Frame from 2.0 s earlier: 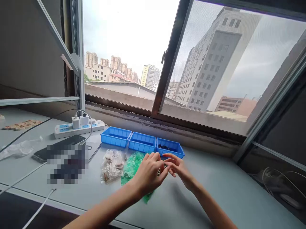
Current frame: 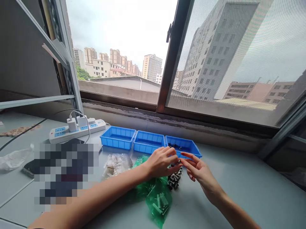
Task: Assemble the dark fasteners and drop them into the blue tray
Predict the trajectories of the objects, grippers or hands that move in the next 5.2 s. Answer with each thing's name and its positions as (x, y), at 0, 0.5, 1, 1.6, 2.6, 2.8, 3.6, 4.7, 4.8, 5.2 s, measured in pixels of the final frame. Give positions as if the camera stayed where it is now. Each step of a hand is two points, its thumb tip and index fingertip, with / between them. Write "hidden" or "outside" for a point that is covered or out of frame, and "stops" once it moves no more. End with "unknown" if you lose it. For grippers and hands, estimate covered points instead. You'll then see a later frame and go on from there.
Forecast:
dark metal fastener: hidden hidden hidden hidden (179, 169) (180, 168) (181, 159) (186, 158) (189, 155) (193, 152)
left hand: (182, 166)/(175, 164) (177, 161)/(177, 164) (180, 161)/(179, 164) (179, 162)/(182, 161) (177, 166)/(173, 168) (176, 164)/(173, 167) (180, 159)/(180, 159) (181, 162)/(179, 159) (180, 160)/(179, 159) (179, 158)/(179, 159)
right hand: (180, 158)/(178, 154) (180, 162)/(174, 155) (183, 158)/(179, 159) (196, 149)/(189, 142) (180, 167)/(180, 172) (180, 164)/(180, 169) (181, 160)/(178, 154) (187, 156)/(182, 157) (190, 153)/(185, 154) (193, 149)/(190, 151)

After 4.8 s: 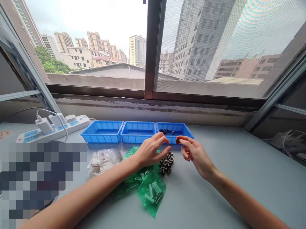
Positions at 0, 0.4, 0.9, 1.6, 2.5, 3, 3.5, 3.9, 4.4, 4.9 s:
dark metal fastener: hidden hidden hidden (172, 154) (169, 158) (170, 158) (171, 148) (176, 142) (173, 144) (170, 145)
left hand: (169, 147)/(169, 146) (168, 146)/(168, 146) (167, 143)/(167, 145) (167, 146)/(165, 151) (164, 148)/(163, 152) (167, 151)/(166, 156) (169, 150)/(166, 155) (169, 154)/(159, 157) (170, 149)/(167, 147) (172, 151)/(168, 143)
right hand: (178, 138)/(174, 140) (182, 134)/(180, 136) (173, 162)/(169, 148) (173, 157)/(172, 154) (168, 158)/(171, 159) (170, 159)/(171, 162) (172, 147)/(174, 148) (174, 142)/(174, 142) (172, 143)/(171, 145) (171, 144)/(171, 140)

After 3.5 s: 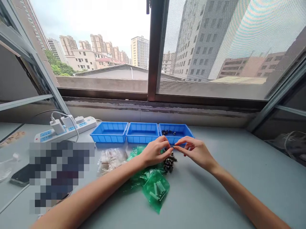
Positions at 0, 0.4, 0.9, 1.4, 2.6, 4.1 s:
dark metal fastener: (173, 147) (178, 142) (176, 144) (172, 144) (176, 144) (174, 150)
left hand: (171, 149)/(169, 154) (171, 153)/(162, 155) (173, 148)/(170, 146) (175, 150)/(171, 143) (172, 149)/(168, 149) (175, 148)/(167, 155)
right hand: (175, 146)/(176, 147) (176, 141)/(176, 142) (175, 143)/(173, 144) (173, 144)/(173, 140) (176, 142)/(174, 141) (171, 153)/(170, 145)

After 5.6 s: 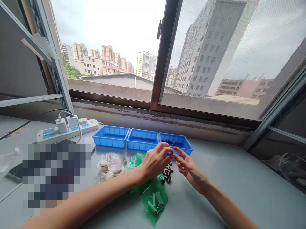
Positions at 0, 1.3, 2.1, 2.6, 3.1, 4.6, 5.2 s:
dark metal fastener: hidden hidden (172, 162) (171, 156) (173, 157) (173, 155) (178, 152)
left hand: (174, 156)/(172, 152) (173, 154)/(174, 151) (170, 157)/(173, 155) (171, 155)/(169, 161) (171, 153)/(170, 159) (172, 157)/(172, 155) (171, 160)/(173, 161)
right hand: (175, 155)/(173, 149) (183, 149)/(180, 144) (173, 163)/(173, 165) (171, 157)/(167, 157) (175, 154)/(170, 152) (175, 154)/(174, 154) (177, 149)/(175, 153)

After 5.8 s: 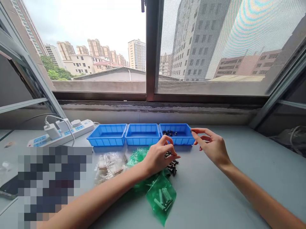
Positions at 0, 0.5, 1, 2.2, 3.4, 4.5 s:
dark metal fastener: (192, 131) (187, 135) (181, 136) hidden hidden hidden
right hand: (190, 132)/(189, 132) (186, 135)/(186, 136) (182, 140)/(179, 135) (178, 156)/(174, 157) (176, 156)/(173, 157) (176, 152)/(172, 144)

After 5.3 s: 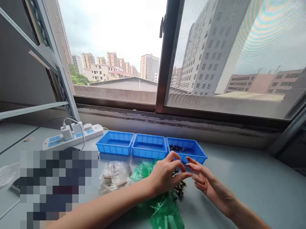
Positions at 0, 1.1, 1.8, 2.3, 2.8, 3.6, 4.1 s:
dark metal fastener: (189, 173) (185, 164) stops
left hand: (189, 176)/(183, 173) (183, 167)/(184, 164) (182, 167)/(184, 165) (182, 166)/(183, 165) (182, 165)/(183, 165) (181, 166)/(182, 167) (184, 167)/(184, 165)
right hand: (188, 163)/(185, 159) (186, 163)/(183, 162) (185, 165)/(180, 162) (184, 167)/(181, 165) (184, 165)/(180, 161) stops

